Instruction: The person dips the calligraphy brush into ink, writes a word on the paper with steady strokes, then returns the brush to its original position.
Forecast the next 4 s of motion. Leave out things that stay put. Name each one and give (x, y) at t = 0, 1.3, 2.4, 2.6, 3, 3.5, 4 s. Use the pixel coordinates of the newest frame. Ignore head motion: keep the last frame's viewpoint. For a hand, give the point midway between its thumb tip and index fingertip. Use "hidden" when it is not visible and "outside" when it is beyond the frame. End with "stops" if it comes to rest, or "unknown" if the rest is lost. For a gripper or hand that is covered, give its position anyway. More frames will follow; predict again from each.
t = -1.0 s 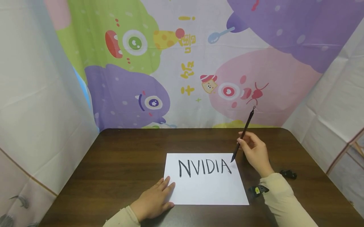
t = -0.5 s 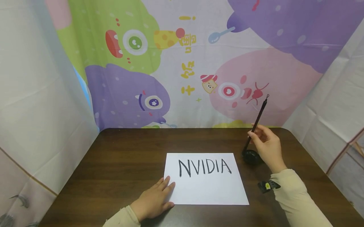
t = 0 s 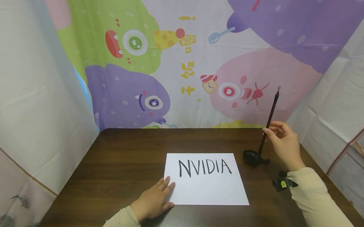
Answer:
black calligraphy brush: (268, 125) (292, 151) (284, 161) stops
right hand: (260, 127) (285, 143) (277, 154) stops

